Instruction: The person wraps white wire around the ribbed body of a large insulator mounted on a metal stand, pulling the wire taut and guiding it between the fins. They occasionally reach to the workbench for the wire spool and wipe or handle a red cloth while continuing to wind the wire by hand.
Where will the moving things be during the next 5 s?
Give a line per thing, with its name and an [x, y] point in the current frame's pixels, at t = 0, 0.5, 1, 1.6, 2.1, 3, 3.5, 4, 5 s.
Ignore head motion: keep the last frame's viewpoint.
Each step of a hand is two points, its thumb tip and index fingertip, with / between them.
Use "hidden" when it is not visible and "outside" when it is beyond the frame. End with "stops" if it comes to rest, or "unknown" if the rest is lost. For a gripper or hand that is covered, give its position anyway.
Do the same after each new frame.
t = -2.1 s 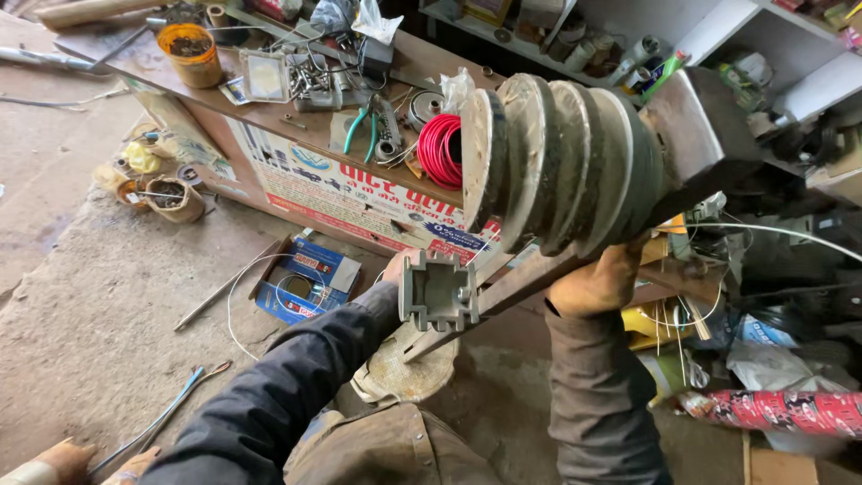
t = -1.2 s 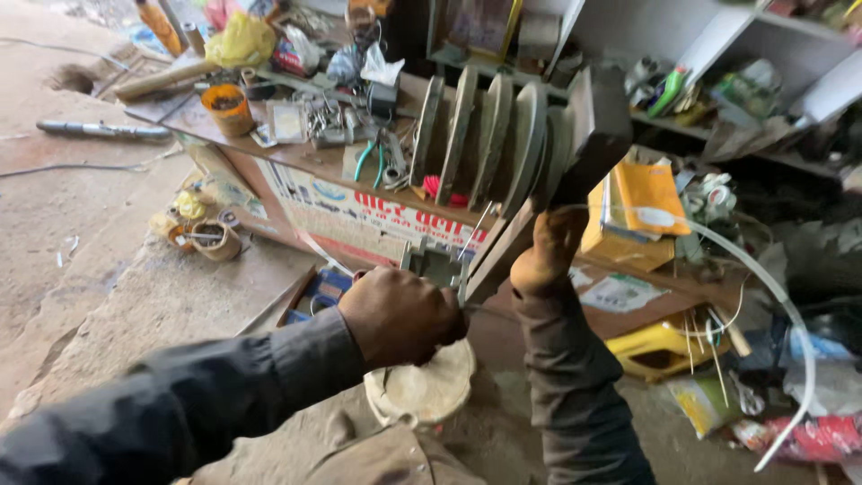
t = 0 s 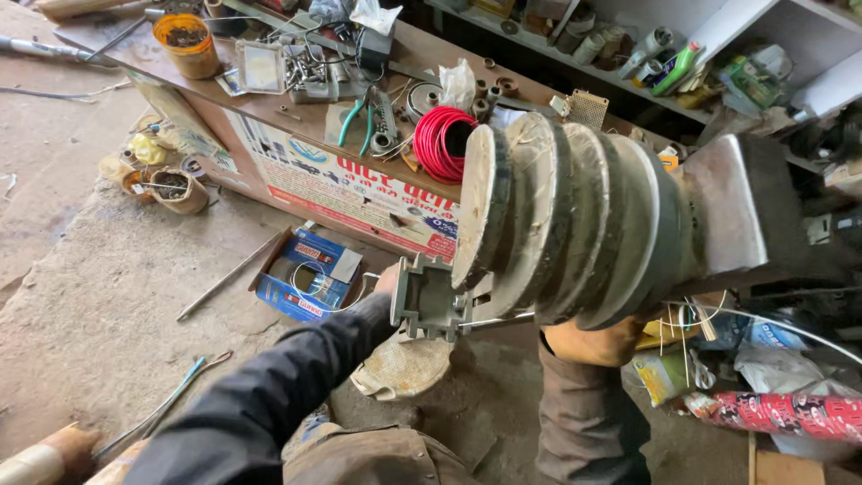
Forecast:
white wire: [492, 321] [731, 302] [488, 316] [738, 259] [479, 315] [463, 308] [465, 260] [441, 326] [437, 331]
red cloth: hidden [427, 276] [407, 235] [381, 184] [470, 144] [529, 118] [434, 344] [497, 122] [518, 66]
left hand: [437, 278]/[426, 279] [614, 397]/[546, 390] [457, 205]/[448, 211] [590, 302]/[543, 292] [447, 209]/[441, 210] [501, 79]/[501, 75] [419, 340]/[408, 331] [509, 113]/[492, 50] [587, 56]/[538, 4]
right hand: [604, 254]/[627, 217] [547, 249]/[556, 191] [572, 267]/[578, 223] [532, 217]/[547, 190] [561, 252]/[569, 222] [529, 260]/[545, 218] [527, 224]/[544, 211] [507, 259]/[521, 217] [494, 259]/[499, 212]

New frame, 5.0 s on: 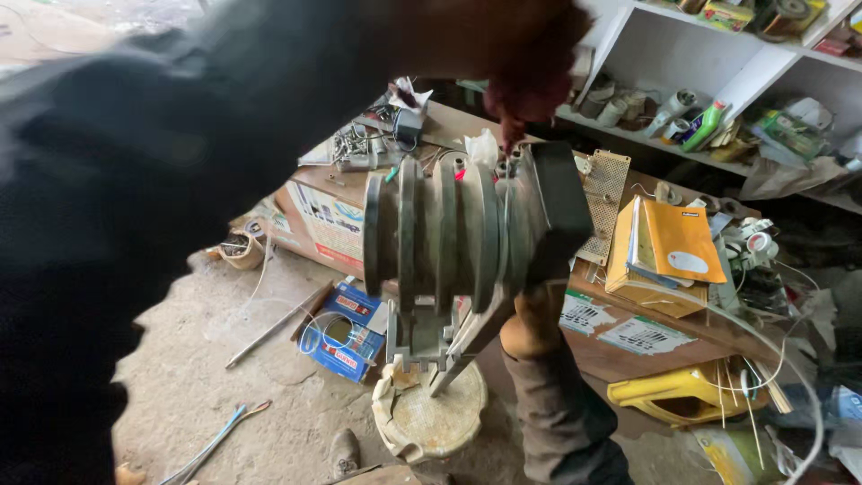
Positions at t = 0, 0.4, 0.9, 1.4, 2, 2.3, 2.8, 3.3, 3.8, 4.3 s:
white wire: [471, 327] [493, 347] [471, 294] [452, 278] [466, 379] [495, 363] [480, 365] [492, 353] [496, 325] [498, 328]
red cloth: [528, 84] [486, 187] [436, 312] [387, 431] [442, 325] [453, 304] [422, 292] [425, 295] [445, 272] hidden
left hand: [582, 69]/[540, 37] [458, 353]/[461, 347] [432, 303]/[434, 298] [434, 365]/[377, 360] [446, 286]/[445, 283] [444, 315]/[455, 302] [400, 273]/[436, 267] [419, 303]/[438, 274] [448, 265]/[443, 271] [452, 311]/[452, 305]
right hand: [525, 270]/[529, 227] [580, 282]/[583, 260] [524, 259]/[525, 247] [502, 237]/[510, 199] [568, 331]/[552, 260] [594, 297]/[611, 244] [569, 290]/[588, 248] [591, 297]/[605, 265] [579, 273]/[585, 251] [576, 272]/[572, 255]

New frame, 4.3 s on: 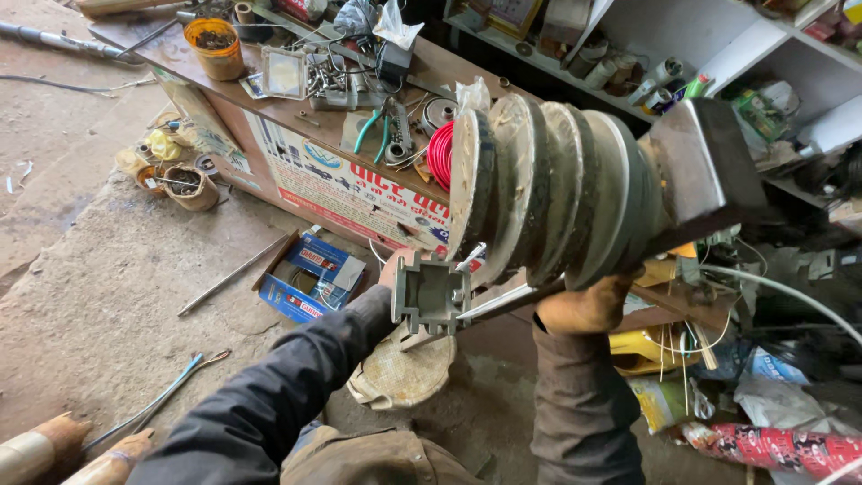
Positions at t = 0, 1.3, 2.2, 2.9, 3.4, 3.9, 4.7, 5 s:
white wire: [498, 302] [478, 312] [475, 323] [497, 309] [526, 198] [472, 319] [496, 279] [473, 315]
red cloth: hidden hidden hidden hidden [331, 176] [384, 81] outside hidden
left hand: [441, 279]/[441, 272] [412, 239]/[406, 234] [718, 52]/[693, 26] [420, 297]/[417, 282] [530, 276]/[462, 292] [463, 160]/[452, 151] [814, 175]/[719, 151] [525, 111]/[501, 101]
right hand: [603, 253]/[599, 234] [585, 253]/[603, 210] [533, 261]/[544, 229] [601, 243]/[603, 214] [536, 208]/[537, 194] [575, 263]/[569, 224] [563, 229]/[569, 195] [554, 273]/[563, 239]

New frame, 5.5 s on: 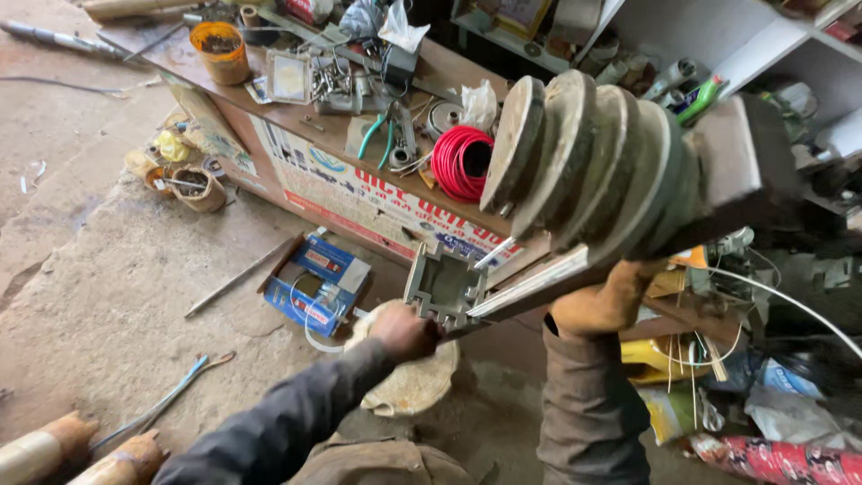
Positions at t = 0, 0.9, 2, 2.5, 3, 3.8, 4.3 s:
white wire: [525, 284] [498, 321] [513, 313] [731, 262] [493, 307] [477, 334] [508, 309]
red cloth: hidden hidden hidden [470, 187] [538, 189] [679, 193] hidden
left hand: [440, 332]/[435, 327] [458, 234]/[448, 230] [456, 262]/[449, 257] [609, 305]/[557, 290] [479, 173]/[479, 168] [859, 169]/[750, 119] [444, 297]/[443, 293]
right hand: [618, 253]/[627, 230] [594, 275]/[612, 242] [614, 266]/[637, 246] [559, 229]/[565, 206] [568, 281]/[587, 254] [539, 280]/[552, 243] [604, 277]/[616, 241]

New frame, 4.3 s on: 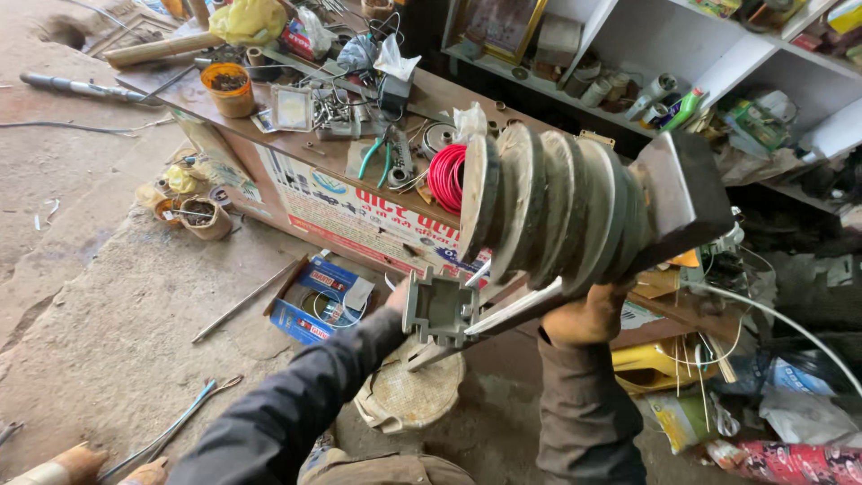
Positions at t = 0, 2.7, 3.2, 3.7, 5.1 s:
white wire: [512, 307] [463, 309] [398, 207] [383, 301] [35, 135]
red cloth: hidden hidden [123, 177] hidden outside
left hand: [450, 302]/[449, 298] [433, 159]/[442, 161] [291, 328]/[224, 321] [349, 194]/[354, 195] outside
right hand: [599, 267]/[607, 234] [542, 257]/[558, 219] [474, 203]/[490, 172] [454, 207]/[474, 155] [280, 48]/outside

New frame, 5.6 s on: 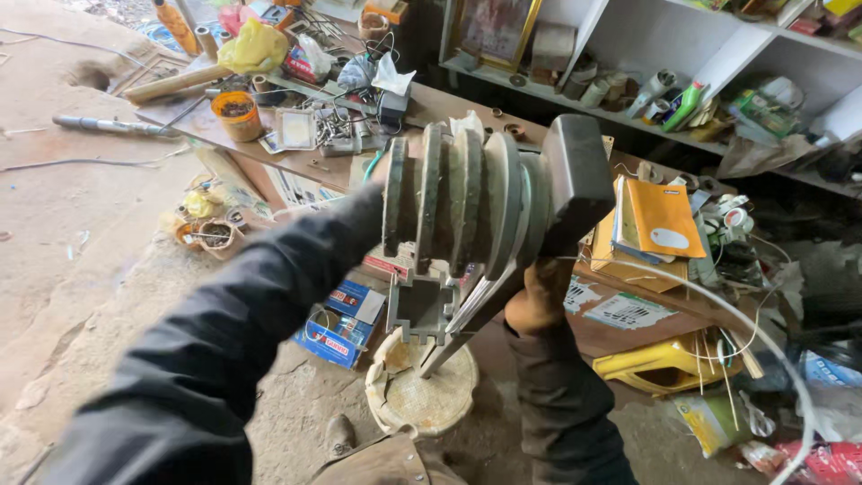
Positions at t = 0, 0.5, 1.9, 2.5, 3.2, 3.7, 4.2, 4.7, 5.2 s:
white wire: [474, 299] [454, 272] [484, 318] [489, 285] [486, 334] [499, 277] [491, 330] [488, 285] [493, 325]
red cloth: [443, 367] [427, 384] hidden [460, 395] [417, 340] [354, 261] [412, 339] [456, 398] hidden
left hand: [452, 166]/[447, 159] [420, 383]/[407, 374] [542, 119]/[546, 101] [461, 385]/[455, 369] [434, 268]/[428, 257] [456, 371]/[445, 340] [453, 229]/[454, 216] [455, 372]/[439, 356] [455, 245]/[452, 228]
right hand: [522, 255]/[529, 230] [509, 231]/[509, 213] [531, 274]/[525, 262] [512, 237]/[538, 237] [546, 295]/[541, 252] [528, 246]/[554, 234] [548, 281]/[556, 243] [539, 248]/[537, 234] [547, 281]/[548, 246]

